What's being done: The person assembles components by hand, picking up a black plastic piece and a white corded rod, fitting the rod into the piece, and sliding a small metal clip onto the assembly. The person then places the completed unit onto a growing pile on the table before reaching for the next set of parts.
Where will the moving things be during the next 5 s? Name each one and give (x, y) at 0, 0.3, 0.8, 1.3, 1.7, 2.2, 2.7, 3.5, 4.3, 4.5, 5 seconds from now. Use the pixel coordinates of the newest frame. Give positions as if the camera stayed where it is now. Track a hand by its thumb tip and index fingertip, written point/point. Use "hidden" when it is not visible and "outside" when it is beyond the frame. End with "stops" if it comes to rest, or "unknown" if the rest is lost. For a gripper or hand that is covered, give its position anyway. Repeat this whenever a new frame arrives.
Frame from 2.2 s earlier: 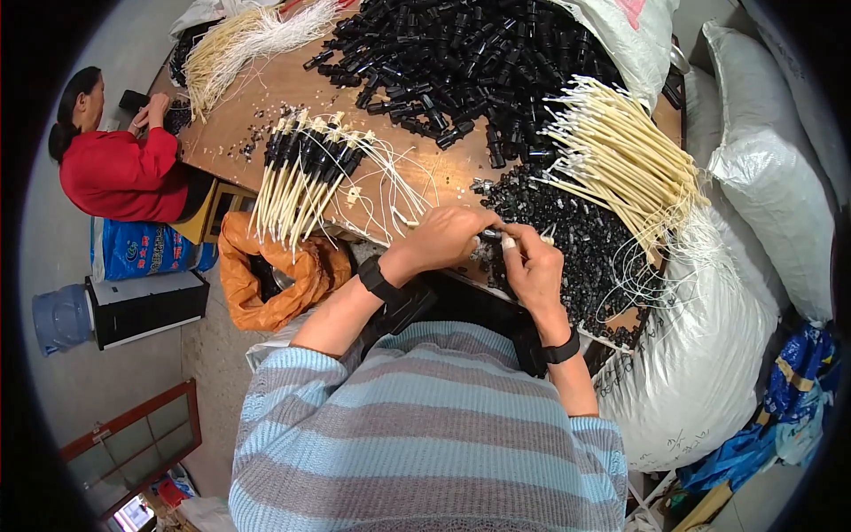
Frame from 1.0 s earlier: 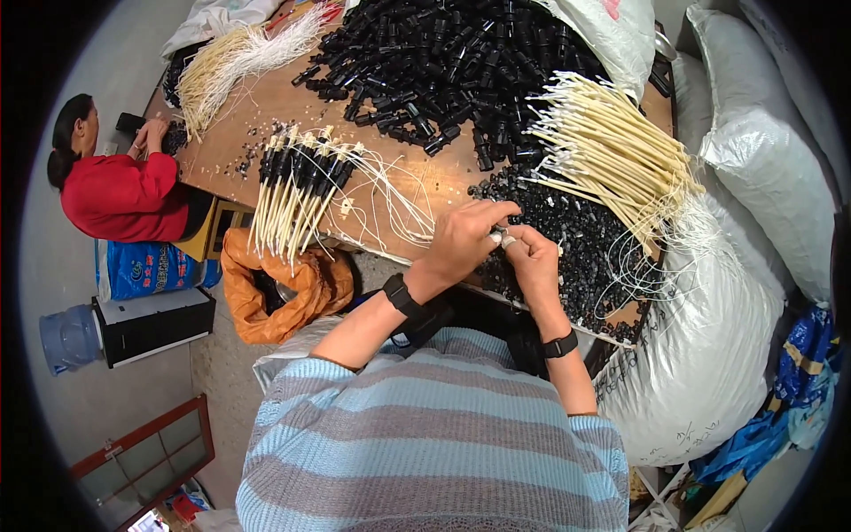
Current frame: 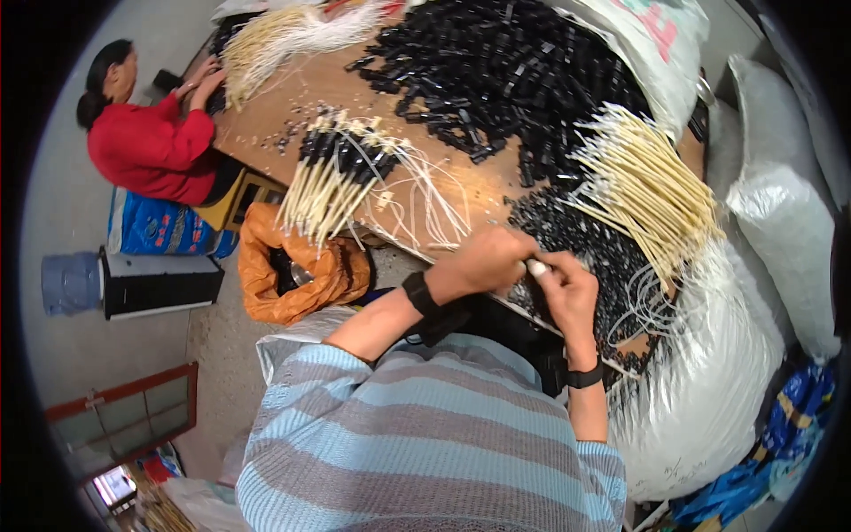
black plastic tube piece: (508, 239) (501, 235) (404, 160) hidden hidden hidden hidden hidden hidden hidden hidden
cream rod with white cord: (481, 253) (491, 234) (388, 184) hidden hidden hidden hidden hidden hidden hidden hidden
black plastic tube piece: hidden hidden hidden (449, 166) (495, 215) (534, 256) (505, 228) (502, 255) (527, 267) (524, 264) (522, 251)
cream rod with white cord: hidden hidden hidden (604, 223) (537, 244) (490, 247) (476, 237) (466, 241) (502, 261) (501, 257) (478, 238)
left hand: (516, 262)/(529, 250) (489, 232)/(501, 223) (409, 161)/(418, 130) (453, 169)/(447, 159) (482, 215)/(504, 205) (518, 265)/(545, 253) (505, 245)/(511, 227) (494, 260)/(522, 240) (489, 204)/(501, 188) (498, 214)/(516, 191) (526, 245)/(557, 209)
right hand: (536, 267)/(541, 252) (528, 251)/(534, 237) (530, 257)/(535, 245) (628, 254)/(633, 249) (552, 266)/(549, 248) (554, 264)/(562, 249) (525, 265)/(529, 253) (515, 263)/(516, 252) (544, 264)/(543, 261) (542, 257)/(541, 256) (531, 247)/(524, 248)

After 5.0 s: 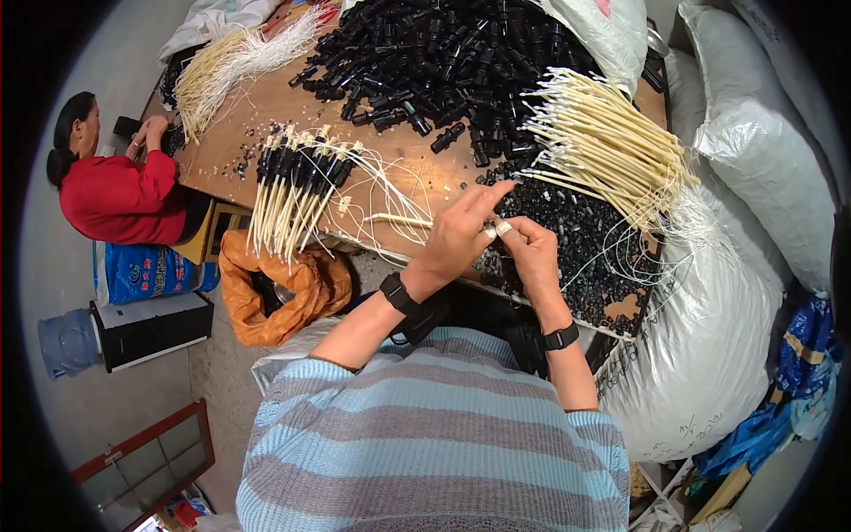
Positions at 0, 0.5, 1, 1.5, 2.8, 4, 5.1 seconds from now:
black plastic tube piece: (448, 137) (448, 137) (448, 137) (448, 137) (446, 171) (508, 223) (475, 235)
cream rod with white cord: hidden hidden hidden hidden (571, 189) (460, 231) (440, 236)
left hand: (491, 225)/(514, 183) (487, 225)/(500, 201) (488, 240)/(509, 219) (478, 235)/(489, 226) (441, 181)/(447, 164) (479, 252)/(500, 234) (456, 237)/(479, 224)
right hand: (497, 226)/(491, 228) (500, 229)/(499, 229) (529, 230)/(521, 217) (496, 237)/(507, 229) (610, 212)/(612, 204) (508, 235)/(511, 219) (494, 240)/(492, 231)

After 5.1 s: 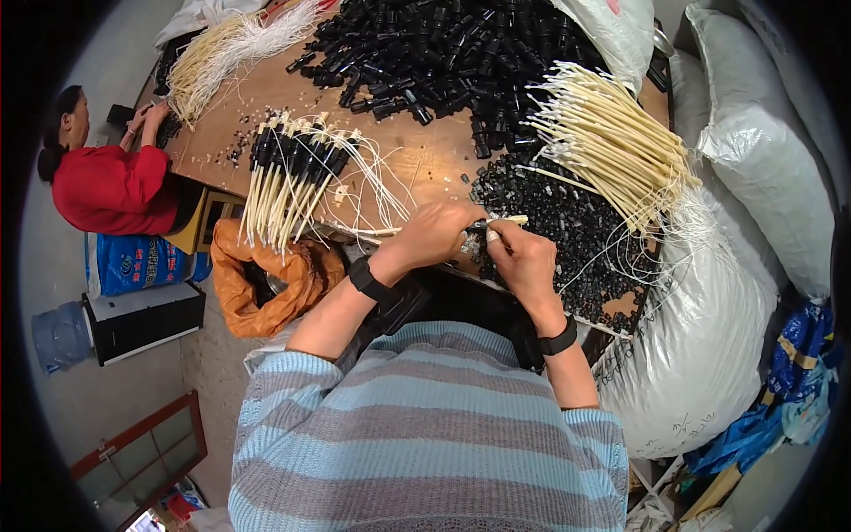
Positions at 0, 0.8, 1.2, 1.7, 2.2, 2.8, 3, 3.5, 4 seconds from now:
black plastic tube piece: (476, 227) (484, 234) (488, 237) (489, 232) (489, 227) (487, 249) (488, 248) (488, 237) (488, 225)
cream rod with white cord: (439, 227) (455, 232) (463, 235) hidden hidden (460, 253) (461, 251) (462, 241) (462, 231)
left hand: (455, 229)/(479, 216) (450, 246)/(466, 245) (455, 177)/(482, 152) (491, 235)/(506, 227) (484, 216)/(493, 205) (406, 202)/(413, 189) (414, 212)/(423, 197) (487, 221)/(492, 211) (491, 226)/(497, 212)
right hand: (494, 234)/(492, 224) (475, 255)/(467, 242) (502, 237)/(501, 231) (503, 227)/(501, 225) (498, 226)/(501, 221) (500, 245)/(497, 241) (499, 242)/(498, 245) (503, 222)/(502, 230) (500, 227)/(499, 223)

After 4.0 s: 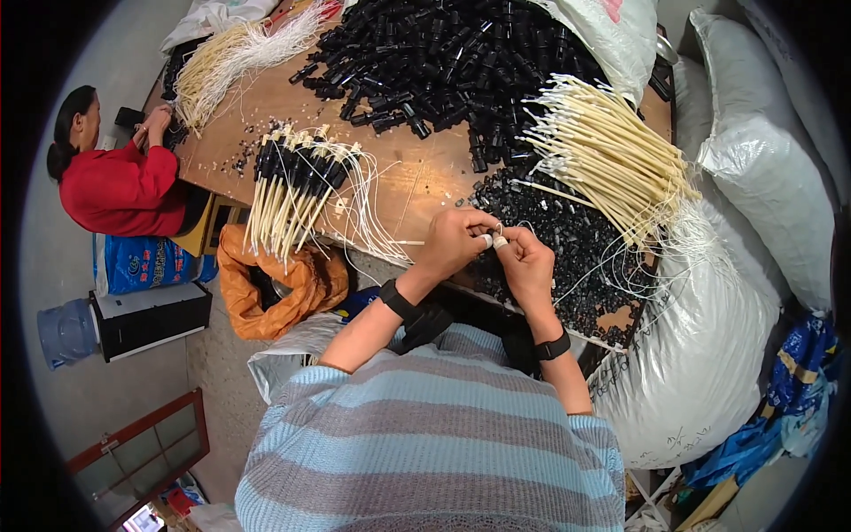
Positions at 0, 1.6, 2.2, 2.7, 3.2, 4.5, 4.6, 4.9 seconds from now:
black plastic tube piece: (483, 239) (356, 172) hidden hidden hidden hidden hidden hidden
cream rod with white cord: (459, 243) (337, 211) hidden hidden hidden hidden hidden hidden
black plastic tube piece: hidden hidden hidden (468, 150) (472, 172) (441, 197) (440, 200) (469, 222)
cream rod with white cord: hidden hidden hidden hidden hidden (448, 195) (443, 199) (466, 223)
left hand: (487, 239)/(494, 225) (355, 187)/(346, 157) (396, 193)/(408, 163) (449, 153)/(467, 136) (448, 184)/(464, 168) (452, 214)/(459, 203) (452, 213)/(459, 206) (478, 233)/(481, 221)
right hand: (496, 240)/(495, 236) (449, 299)/(448, 288) (592, 229)/(595, 226) (674, 279)/(675, 282) (614, 240)/(620, 234) (546, 249)/(550, 256) (532, 252)/(536, 255) (493, 258)/(498, 244)

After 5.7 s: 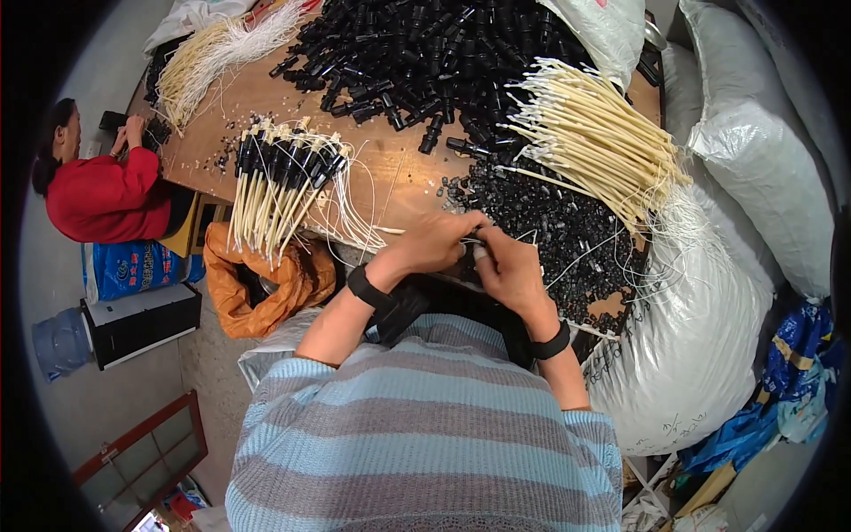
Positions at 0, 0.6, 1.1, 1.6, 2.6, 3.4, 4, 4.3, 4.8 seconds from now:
black plastic tube piece: (469, 239) (472, 251) (480, 249) (480, 234) (471, 233) (346, 171) (338, 185) stops
cream rod with white cord: (445, 238) (456, 250) (457, 247) (458, 237) (452, 234) (334, 203) (322, 215) stops
black plastic tube piece: (464, 146) (464, 146) (464, 146) (464, 146) (464, 146) (464, 146) (453, 160) (441, 183) (460, 223)
cream rod with white cord: hidden hidden hidden hidden hidden hidden (557, 183) (527, 197) (481, 235)
cream rod with white cord: hidden hidden hidden hidden hidden hidden (573, 184) (534, 198) (532, 206)
left hand: (453, 242)/(480, 225) (450, 223)/(463, 211) (413, 193)/(418, 177) (478, 225)/(484, 211) (466, 239)/(480, 222) (368, 179)/(367, 146) (445, 171)/(457, 151) (436, 194)/(453, 170) (448, 210)/(468, 207)
right hand: (483, 245)/(481, 232) (482, 245)/(481, 236) (495, 242)/(493, 242) (493, 231)/(488, 231) (504, 254)/(492, 231) (503, 242)/(506, 226) (594, 206)/(601, 201) (556, 219)/(557, 211) (507, 249)/(504, 215)

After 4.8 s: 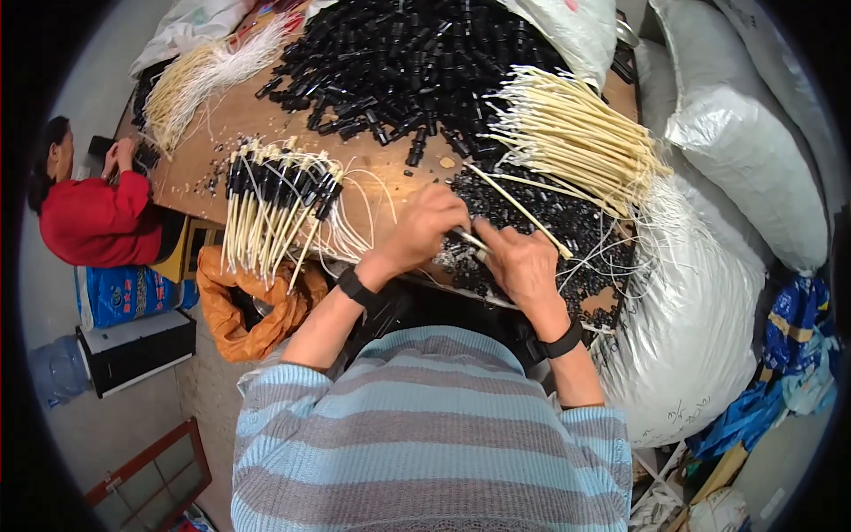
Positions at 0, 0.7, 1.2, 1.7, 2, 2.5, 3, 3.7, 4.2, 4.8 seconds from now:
black plastic tube piece: (449, 229) (453, 226) (453, 226) (462, 239) (461, 251) (465, 254) (471, 242) (457, 232) (462, 240) (322, 190)
cream rod with white cord: (471, 241) (428, 233) (426, 239) (416, 241) (425, 251) (441, 256) (442, 240) (433, 237) (418, 244) (312, 222)
left hand: (437, 219)/(457, 214) (446, 238)/(458, 220) (447, 237)/(455, 215) (440, 242)/(463, 226) (449, 253)/(469, 237) (424, 210)/(434, 195) (453, 217)/(457, 206) (463, 233)/(471, 218) (459, 244)/(470, 227) (320, 193)/(310, 169)
right hand: (497, 253)/(492, 219) (526, 242)/(532, 246) (482, 252)/(482, 241) (483, 248)/(481, 239) (475, 257)/(472, 242) (481, 250)/(477, 239) (489, 236)/(487, 239) (486, 238)/(485, 236) (488, 253)/(480, 235) (476, 252)/(477, 235)

